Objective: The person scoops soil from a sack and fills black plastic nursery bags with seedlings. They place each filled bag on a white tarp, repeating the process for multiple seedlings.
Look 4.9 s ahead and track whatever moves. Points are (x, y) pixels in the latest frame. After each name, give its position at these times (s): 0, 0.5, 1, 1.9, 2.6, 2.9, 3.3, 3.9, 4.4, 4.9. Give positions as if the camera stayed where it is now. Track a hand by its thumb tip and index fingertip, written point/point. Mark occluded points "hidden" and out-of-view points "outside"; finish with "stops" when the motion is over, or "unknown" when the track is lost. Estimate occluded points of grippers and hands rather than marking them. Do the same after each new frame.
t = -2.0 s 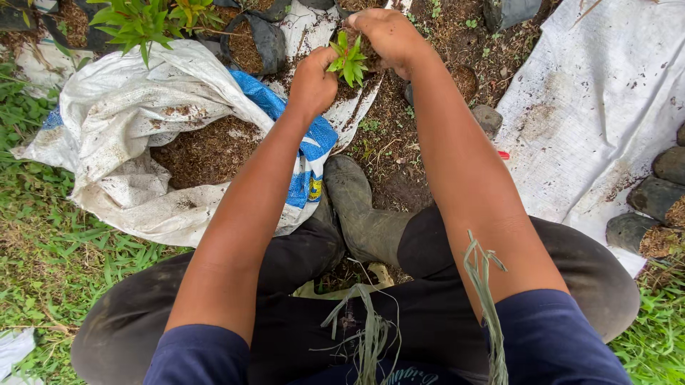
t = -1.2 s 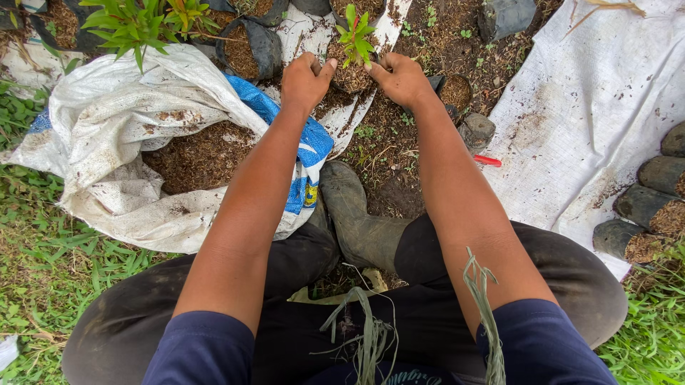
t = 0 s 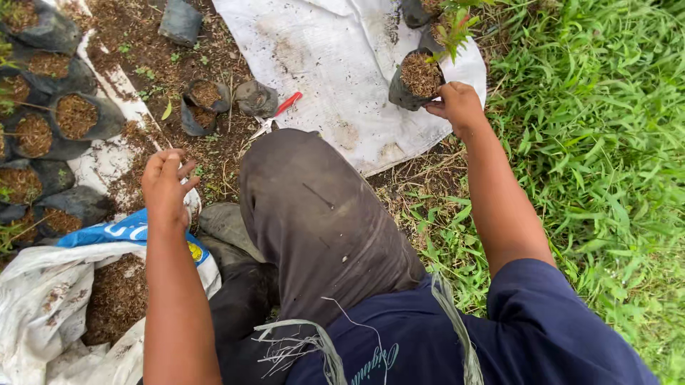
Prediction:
black nursery bag with small green seedling: (415, 80) (456, 70) (452, 65) (452, 65) (452, 65) (452, 65) (452, 65) (452, 65) hidden hidden
black nursery bag with slender green seedling: (86, 117) (86, 117) (86, 117) (86, 117) (86, 117) (86, 117) (75, 99) (119, 146) (84, 158) (84, 158)
white and blue soil sack: (96, 305) (96, 305) (96, 305) (96, 305) (96, 305) (96, 305) (96, 305) (96, 305) (98, 291) (107, 287)
left hand: (174, 157)/(180, 153) (169, 180)/(174, 176) (182, 188)/(188, 187) (181, 192)/(188, 191) (184, 170)/(202, 178) (178, 177)/(161, 165) (162, 196)/(167, 186) (139, 220)/(160, 216) (123, 287)/(125, 281) (172, 309)/(178, 303)
right hand: (438, 84)/(431, 88) (472, 67)/(463, 68) (490, 105)/(461, 122) (440, 127)/(460, 111) (295, 116)/(302, 115) (157, 118)/(164, 113) (72, 88)/(103, 89) (124, 135)/(152, 137) (124, 221)/(130, 216) (122, 301)/(87, 274)

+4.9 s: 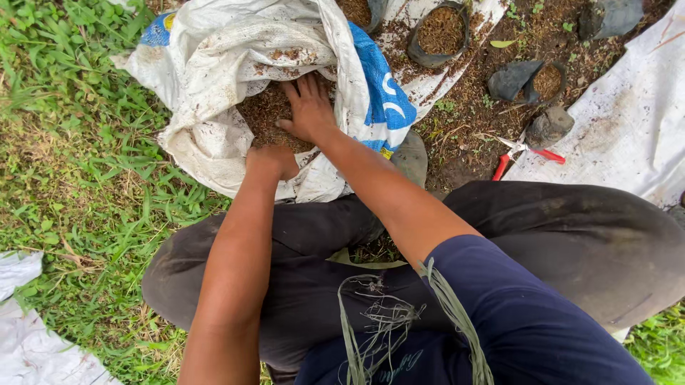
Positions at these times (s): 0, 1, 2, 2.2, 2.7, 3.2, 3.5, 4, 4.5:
black nursery bag with slender green seedling: (439, 35) (439, 35) (439, 35) (439, 35) (453, 29) (445, 42) (455, 39) (453, 37) (621, 155)
left hand: (283, 169)/(283, 164) (296, 171)/(278, 165) (337, 118)/(334, 131) (393, 59)/(395, 46) (425, 46)/(450, 25) (416, 19)/outside (423, 20)/outside (416, 26)/(413, 9) (477, 111)/(478, 102)
right hand: (273, 123)/(280, 72) (306, 159)/(284, 138) (365, 96)/(351, 81) (448, 62)/(437, 53) (435, 18)/(435, 15) (449, 30)/(449, 17) (453, 31)/(459, 12) (457, 38)/(459, 51) (611, 155)/(595, 158)

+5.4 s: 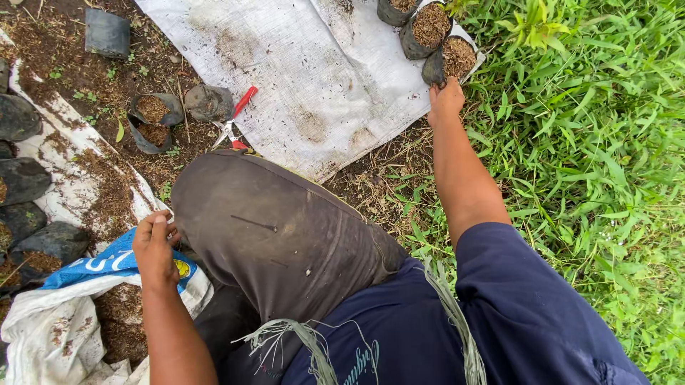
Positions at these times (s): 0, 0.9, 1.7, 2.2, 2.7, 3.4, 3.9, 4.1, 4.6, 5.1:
black nursery bag with tall leafy seedling: hidden outside outside outside outside outside outside (28, 384) (32, 384) (37, 373)
left hand: (161, 217)/(165, 214) (130, 177)/(137, 174) (86, 213)/(100, 201) (8, 263)/(33, 231) outside outside outside/(72, 342) (61, 376)/(79, 336) (65, 373)/(75, 335) (67, 360)/(80, 322)
right hand: (458, 63)/(449, 66) (178, 170)/(154, 158) outside/(23, 140) outside/(25, 180) outside (63, 281)/(58, 274) (138, 328)/(124, 338) (146, 313)/(132, 325) (151, 285)/(154, 299) (115, 292)/(104, 290)

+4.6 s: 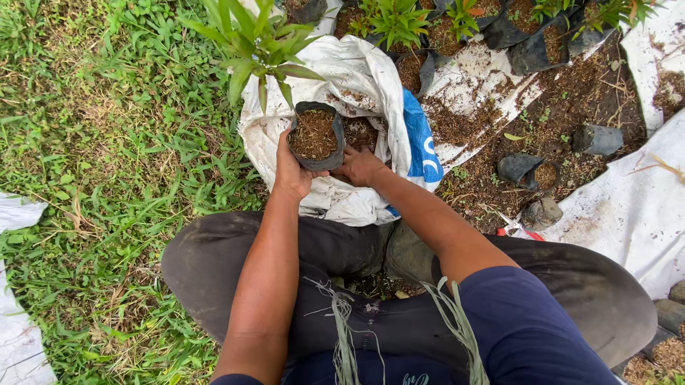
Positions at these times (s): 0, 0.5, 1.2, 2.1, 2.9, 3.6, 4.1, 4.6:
black nursery bag with tall leafy seedling: (316, 137) (327, 137) (338, 132) (349, 155) (365, 139) (585, 310) outside outside
left hand: (287, 126)/(317, 127) (299, 126)/(328, 129) (308, 124)/(329, 127) (325, 127)/(347, 130) (319, 125)/(343, 124) (333, 168)/(334, 159) (338, 174)/(335, 161) (341, 176)/(341, 167)
right hand: (344, 173)/(324, 171) (350, 153)/(347, 138) (356, 107)/(347, 93) (362, 144)/(351, 119) (395, 127)/(397, 142) (585, 336)/(565, 329) outside outside

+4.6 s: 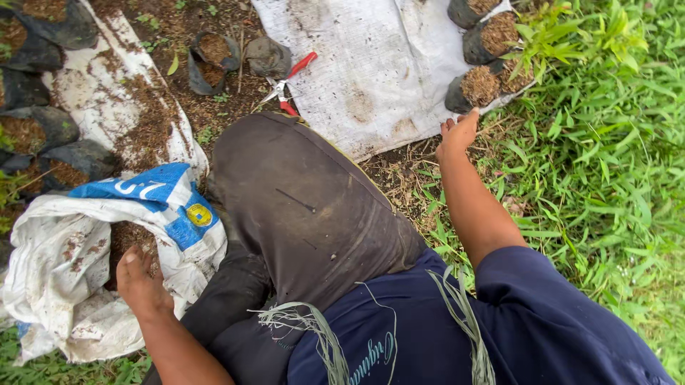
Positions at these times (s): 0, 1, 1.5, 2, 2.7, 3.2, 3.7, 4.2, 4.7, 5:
black nursery bag with red-tipped seedling: hidden outside (44, 78) (56, 232) (39, 249) (36, 250) (37, 251) (28, 254) (43, 265) (52, 279)
left hand: (131, 255)/(134, 246) (103, 219)/(95, 207) (74, 216)/(93, 197) (28, 270)/(51, 215) (20, 287)/(49, 223) (24, 287)/(46, 228) (29, 289)/(52, 233) (25, 293)/(37, 239) outside/(27, 241) (28, 313)/(27, 284)
right hand: (473, 104)/(460, 110) outside (33, 37)/(58, 47) (20, 206)/(7, 189) (2, 239)/outside (35, 242)/(11, 246) (62, 229)/(14, 221) (67, 253)/(51, 240) (35, 251)/(2, 256) (77, 222)/(78, 221)

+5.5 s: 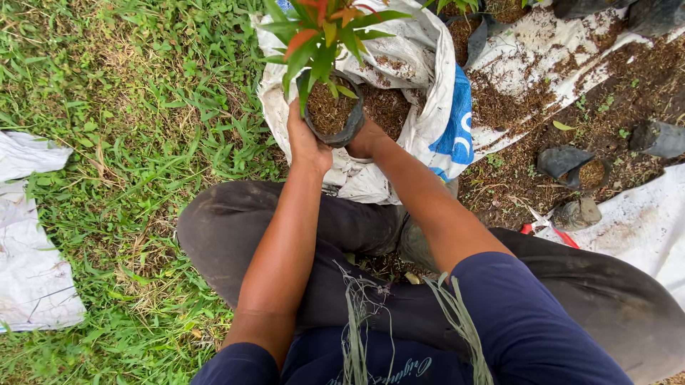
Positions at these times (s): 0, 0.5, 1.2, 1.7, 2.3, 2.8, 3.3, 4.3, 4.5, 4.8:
black nursery bag with red-tipped seedling: (331, 109) (350, 103) (358, 96) (361, 101) (363, 106) (367, 107) (369, 105) (622, 285) (591, 362) outside
left hand: (295, 96)/(315, 85) (313, 93)/(333, 86) (319, 90)/(337, 84) (331, 94)/(350, 88) (334, 95)/(343, 96) (336, 93)/(355, 87) (333, 92)/(351, 83) (357, 148)/(358, 134) (354, 148)/(356, 134) (362, 154)/(364, 142)
right hand: (338, 135)/(325, 121) (372, 144)/(361, 134) (390, 129)/(391, 109) (348, 116)/(339, 94) (378, 119)/(363, 105) (378, 120)/(389, 109) (402, 105)/(410, 105) (642, 319)/(622, 312) (590, 376)/(578, 365) outside/(555, 372)

